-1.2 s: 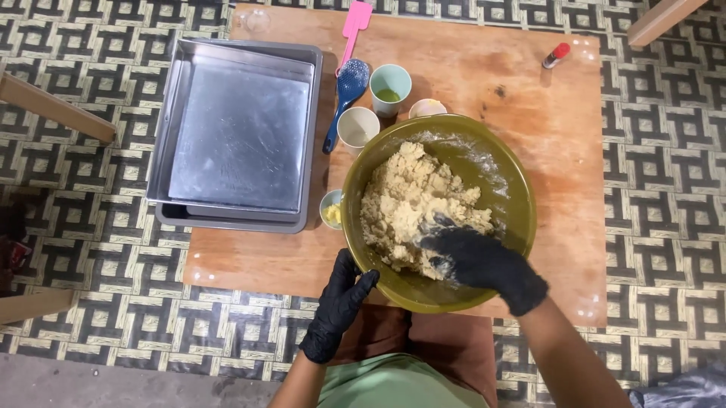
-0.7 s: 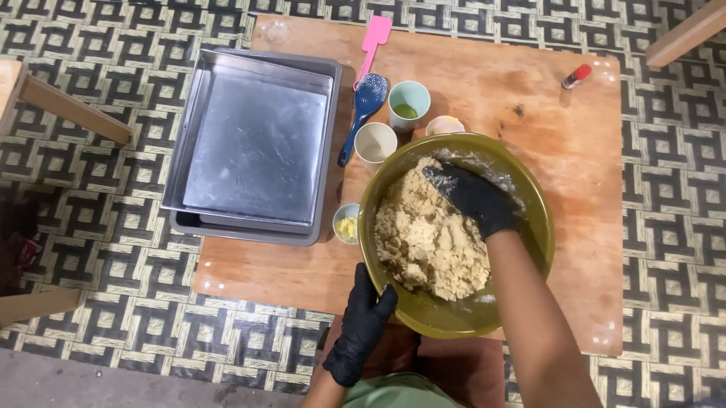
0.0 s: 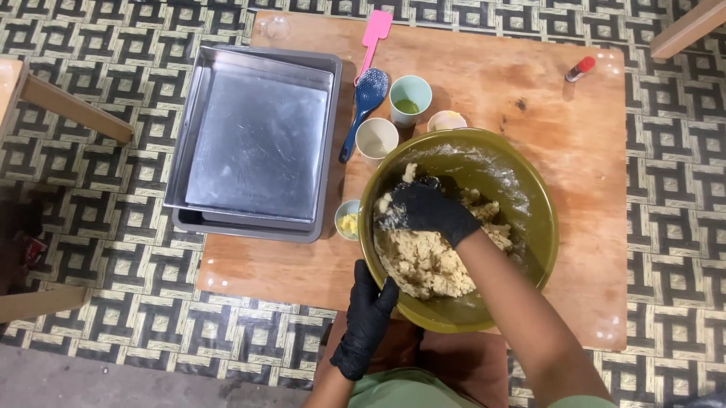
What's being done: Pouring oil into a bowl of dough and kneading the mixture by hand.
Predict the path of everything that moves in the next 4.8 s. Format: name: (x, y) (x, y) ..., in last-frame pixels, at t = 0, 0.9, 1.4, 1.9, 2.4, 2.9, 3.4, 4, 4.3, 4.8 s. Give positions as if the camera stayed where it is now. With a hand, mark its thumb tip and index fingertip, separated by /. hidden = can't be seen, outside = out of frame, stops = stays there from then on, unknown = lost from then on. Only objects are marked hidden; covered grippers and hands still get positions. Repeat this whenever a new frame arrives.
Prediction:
left hand: (393, 279)/(386, 270) (394, 275)/(385, 259) (396, 274)/(391, 262) (396, 274)/(381, 259) (398, 275)/(373, 251) (396, 274)/(370, 251) (397, 270)/(368, 250) (393, 273)/(389, 260) (394, 272)/(378, 264) (395, 271)/(363, 251)
right hand: (391, 217)/(381, 204) (422, 196)/(416, 180) (409, 179)/(385, 184) (439, 237)/(423, 223) (469, 270)/(440, 246) (440, 222)/(419, 208) (426, 246)/(422, 204) (400, 191)/(397, 182) (399, 242)/(383, 214) (396, 226)/(386, 204)

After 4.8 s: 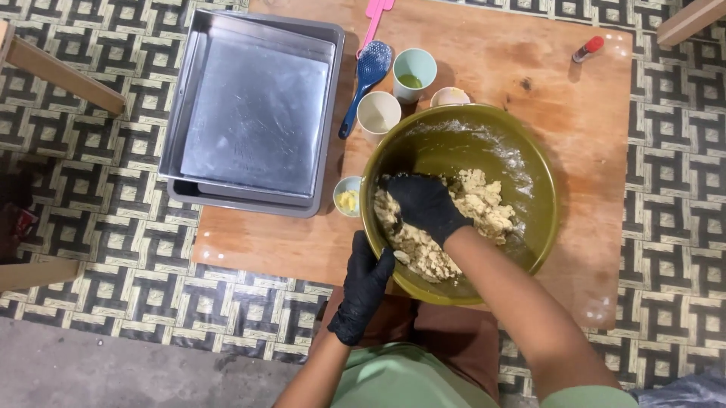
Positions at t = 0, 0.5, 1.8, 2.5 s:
right hand: (394, 204)/(384, 182) (394, 222)/(377, 185) (431, 219)/(412, 198) (425, 220)/(418, 169)

